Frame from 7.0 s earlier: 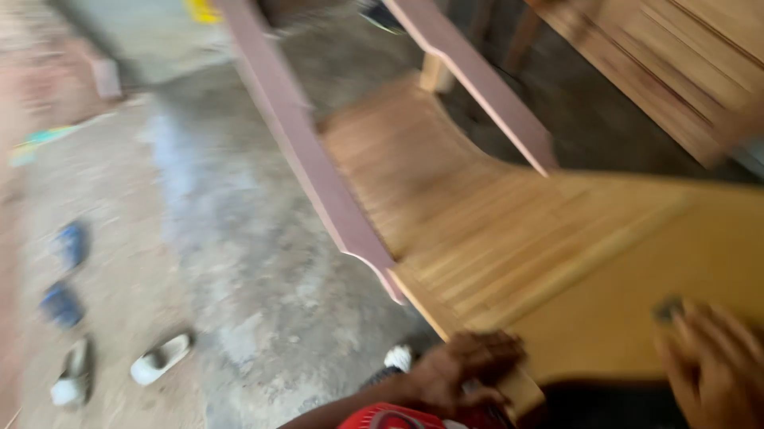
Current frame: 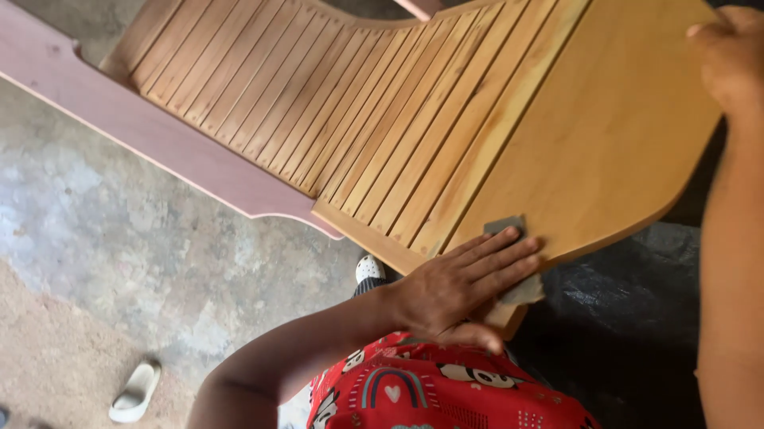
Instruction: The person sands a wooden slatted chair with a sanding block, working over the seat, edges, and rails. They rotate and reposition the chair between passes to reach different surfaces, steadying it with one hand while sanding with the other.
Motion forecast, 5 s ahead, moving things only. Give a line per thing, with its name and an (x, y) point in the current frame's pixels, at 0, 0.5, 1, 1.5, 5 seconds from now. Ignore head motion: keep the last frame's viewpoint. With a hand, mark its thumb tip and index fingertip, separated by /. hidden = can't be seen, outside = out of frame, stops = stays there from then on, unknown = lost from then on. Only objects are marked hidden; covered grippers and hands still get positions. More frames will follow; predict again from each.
wooden slatted armchair: (352, 119) (405, 136) (491, 111) (630, 95) (680, 47)
gray sandpaper block: (511, 256) (585, 265) (700, 189) (727, 108) hidden
left hand: (498, 354)/(530, 254) (580, 373)/(600, 259) (714, 300)/(713, 185) (729, 181)/(737, 84) (715, 142)/(696, 155)
right hand: (713, 29)/(710, 25) (676, 55)/(673, 37) (674, 52)/(660, 28) (724, 29)/(659, 26) unknown

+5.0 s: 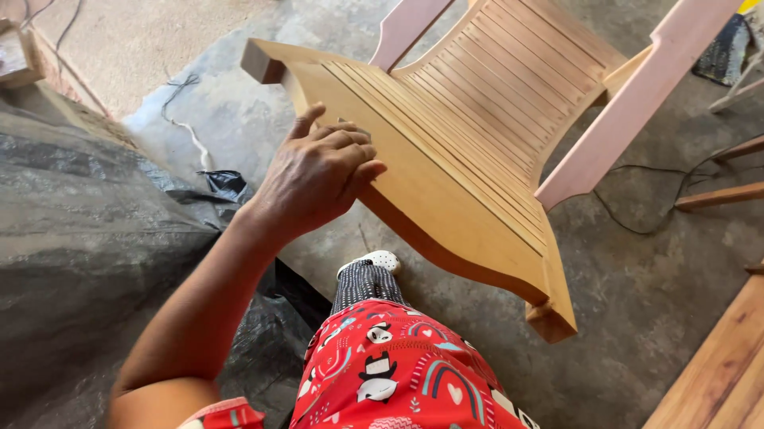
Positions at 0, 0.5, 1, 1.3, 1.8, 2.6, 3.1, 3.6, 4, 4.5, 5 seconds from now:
wooden slatted armchair: (472, 125) (444, 131) (453, 110) (467, 121) (483, 131) (468, 88) (477, 107) (485, 117) stops
gray sandpaper block: hidden hidden hidden (352, 116) hidden hidden (511, 240) (568, 261) (561, 250) (502, 217) (511, 234)
left hand: (389, 180)/(382, 174) (366, 145)/(350, 155) (343, 114)/(346, 121) (342, 125)/(353, 125) (406, 204)/(401, 193) (420, 186)/(416, 168) (322, 64)/(316, 63) (298, 73)/(307, 75) stops

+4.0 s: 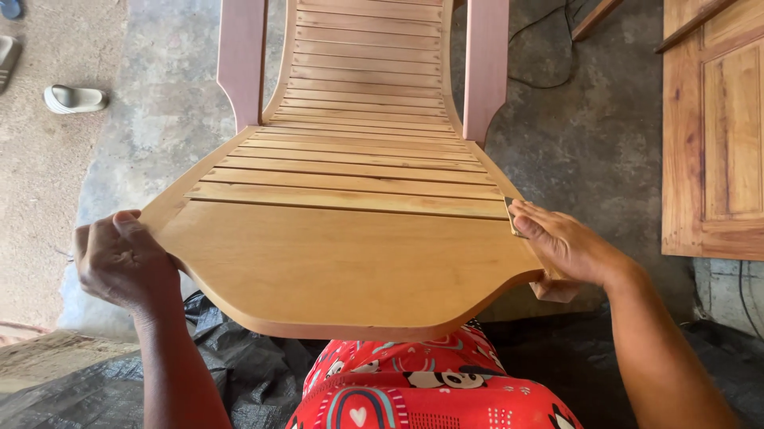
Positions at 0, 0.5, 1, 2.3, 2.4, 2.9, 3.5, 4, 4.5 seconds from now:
wooden slatted armchair: (364, 123) (358, 127) (357, 124) (325, 123) (322, 122) (293, 144) (293, 146) (319, 144) (317, 130)
gray sandpaper block: (513, 217) (435, 259) (455, 278) (430, 292) (392, 298) (307, 285) (350, 249) (372, 241) (392, 233)
left hand: (121, 233)/(136, 225) (122, 226)/(140, 223) (124, 232)/(141, 224) (114, 209)/(126, 221) (111, 209)/(121, 219) (118, 205)/(126, 219) (115, 205)/(128, 221) (126, 200)/(133, 215) (122, 204)/(133, 222)
right hand: (525, 226)/(520, 202) (444, 316)/(440, 245) (490, 339)/(475, 258) (470, 328)/(440, 298) (440, 327)/(414, 307) (339, 314)/(320, 275) (372, 280)/(348, 241) unknown

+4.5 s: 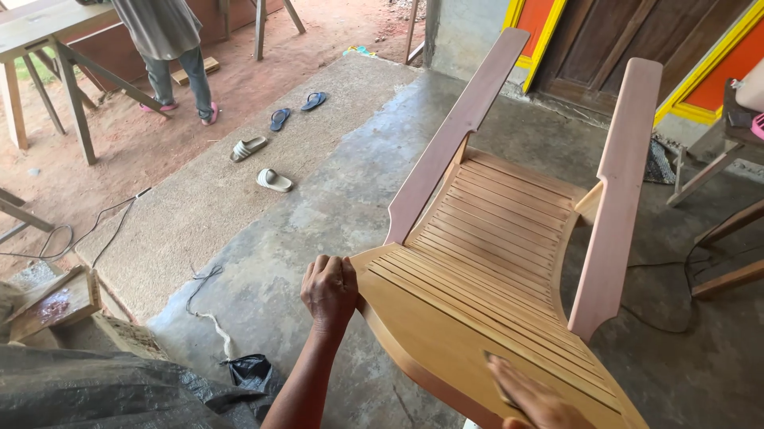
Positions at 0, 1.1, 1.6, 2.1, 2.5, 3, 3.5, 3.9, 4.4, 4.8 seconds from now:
wooden slatted armchair: (487, 268) (493, 272) (490, 268) (484, 266) (485, 272) (484, 273) (486, 268) (487, 270) (501, 287) (537, 296)
gray sandpaper block: (499, 374) (543, 413) (588, 427) (585, 408) (526, 386) (502, 390) (537, 411) (602, 427) (568, 426) (541, 417)
left hand: (346, 258)/(342, 271) (343, 262)/(340, 273) (342, 260)/(340, 272) (344, 258)/(341, 268) (345, 258)/(342, 270) (345, 259)/(342, 269) (344, 258)/(341, 268) (341, 258)/(338, 270) (339, 257)/(335, 270) (455, 333)/(442, 302)
right hand: (503, 415)/(493, 365) outside/(568, 419) outside/(589, 422) (595, 421)/(582, 395) (552, 410)/(532, 380) outside/(509, 383) outside outside/(601, 419) outside/(565, 415) outside/(543, 410)

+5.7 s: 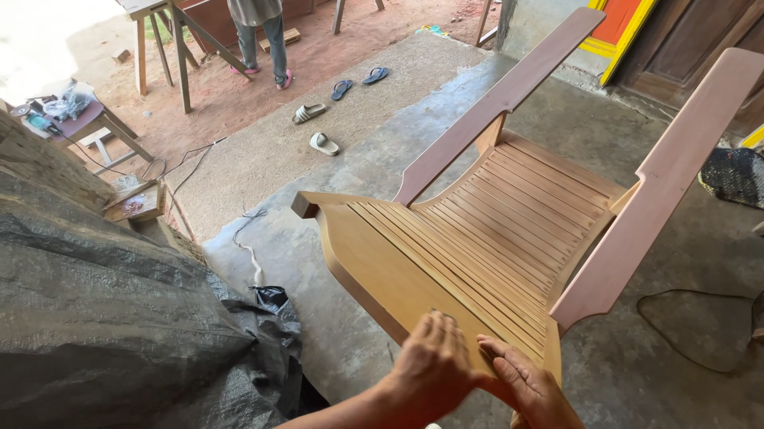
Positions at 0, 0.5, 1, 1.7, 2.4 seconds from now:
wooden slatted armchair: (483, 244) (490, 251) (484, 254) (482, 259) (460, 244)
gray sandpaper block: (436, 317) (382, 280) (367, 269) (408, 315) (352, 254)
left hand: (490, 381)/(457, 336) (418, 326)/(400, 294) (384, 308)/(376, 274) (410, 338)/(411, 313) (353, 280)/(354, 255)
right hand: (500, 358)/(486, 343) (496, 363)/(487, 342) (498, 366)/(489, 346) (495, 367)/(490, 347) (494, 344)/(499, 342)

